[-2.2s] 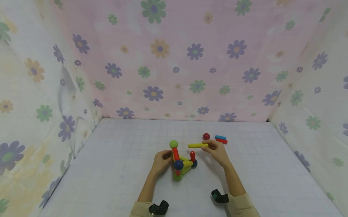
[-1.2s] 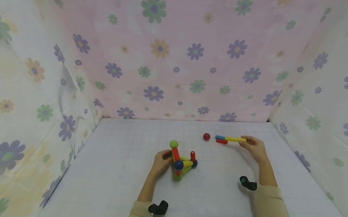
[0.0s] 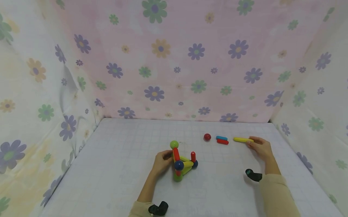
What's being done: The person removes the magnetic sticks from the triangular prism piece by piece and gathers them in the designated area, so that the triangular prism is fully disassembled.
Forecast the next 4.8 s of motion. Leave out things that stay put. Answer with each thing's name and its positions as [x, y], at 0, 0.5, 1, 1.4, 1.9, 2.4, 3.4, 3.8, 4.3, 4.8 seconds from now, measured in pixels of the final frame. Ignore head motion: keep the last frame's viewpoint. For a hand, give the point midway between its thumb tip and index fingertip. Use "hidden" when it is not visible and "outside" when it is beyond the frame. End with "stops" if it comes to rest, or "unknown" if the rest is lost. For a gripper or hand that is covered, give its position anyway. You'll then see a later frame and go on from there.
green magnetic ball: [174, 145] [174, 145] [174, 145] [174, 145] [174, 145] [174, 145] [174, 145] [174, 145] [174, 145] [178, 137]
short red magnetic stick: [176, 154] [176, 154] [176, 154] [176, 154] [176, 154] [176, 154] [176, 154] [176, 154] [176, 154] [177, 146]
magnetic stick-and-ball prism: [183, 164] [183, 164] [183, 164] [183, 164] [183, 164] [183, 164] [183, 164] [183, 164] [183, 164] [182, 156]
left hand: [177, 156] [177, 156] [177, 156] [177, 156] [177, 155] [177, 156] [176, 156] [175, 161] [180, 172] [179, 165]
right hand: [252, 140] [253, 140] [250, 141] [236, 143] [217, 148] [204, 154] [197, 156] [201, 156] stops

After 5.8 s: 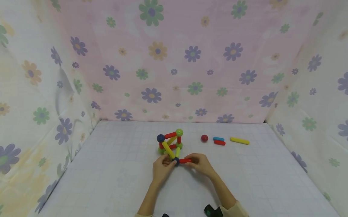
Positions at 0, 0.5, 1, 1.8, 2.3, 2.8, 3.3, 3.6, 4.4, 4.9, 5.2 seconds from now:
short red magnetic stick: [185, 160] [184, 161] [184, 160] [194, 156] [212, 150] [216, 147] stops
right hand: [189, 162] [188, 162] [188, 162] [197, 157] [217, 151] [222, 148] [224, 146] [225, 145] [226, 145] [225, 147] [212, 147]

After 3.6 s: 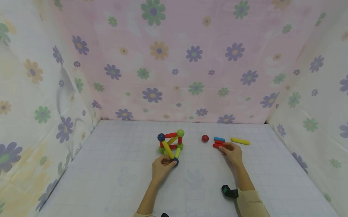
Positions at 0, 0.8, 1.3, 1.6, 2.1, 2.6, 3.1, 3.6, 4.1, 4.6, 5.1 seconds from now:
green magnetic ball: [181, 133] [181, 133] [181, 133] [181, 133] [181, 133] [181, 133] [181, 133] [183, 134] [187, 138] [190, 143] [190, 145]
short red magnetic stick: [171, 135] [171, 135] [171, 135] [171, 135] [171, 135] [171, 135] [172, 136] [175, 139] [179, 143] [181, 146] [181, 148]
magnetic stick-and-ball prism: [172, 147] [172, 147] [172, 147] [172, 147] [172, 147] [172, 147] [173, 148] [176, 151] [180, 155] [181, 159] [182, 161]
left hand: [176, 162] [176, 162] [176, 162] [176, 162] [176, 162] [177, 163] [178, 164] [172, 160] [176, 150] [179, 148] [180, 150]
right hand: [225, 145] [227, 145] [226, 147] [213, 147] [193, 151] [182, 154] [178, 157] [183, 160] [188, 164] [186, 167] [194, 146]

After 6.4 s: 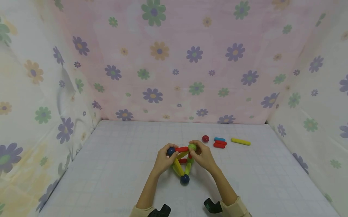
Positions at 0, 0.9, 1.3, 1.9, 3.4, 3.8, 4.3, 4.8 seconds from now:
green magnetic ball: [192, 148] [192, 148] [192, 149] [192, 148] [207, 146] stops
right hand: [193, 148] [192, 148] [191, 149] [192, 149] [208, 145] stops

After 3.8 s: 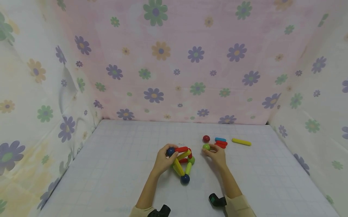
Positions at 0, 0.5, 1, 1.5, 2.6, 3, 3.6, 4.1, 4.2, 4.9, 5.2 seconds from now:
right hand: [209, 147] [209, 147] [210, 147] [210, 147] [211, 144] [199, 144] [188, 150] [187, 151] stops

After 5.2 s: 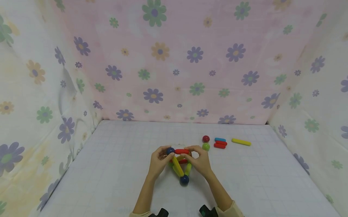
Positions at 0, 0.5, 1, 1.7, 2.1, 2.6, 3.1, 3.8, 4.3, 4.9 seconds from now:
short red magnetic stick: [182, 151] [191, 148] [205, 149] [219, 147] [222, 148] stops
right hand: [187, 153] [196, 150] [209, 151] [224, 148] [228, 148] [228, 148] [230, 149] [215, 146] [199, 149] [189, 153]

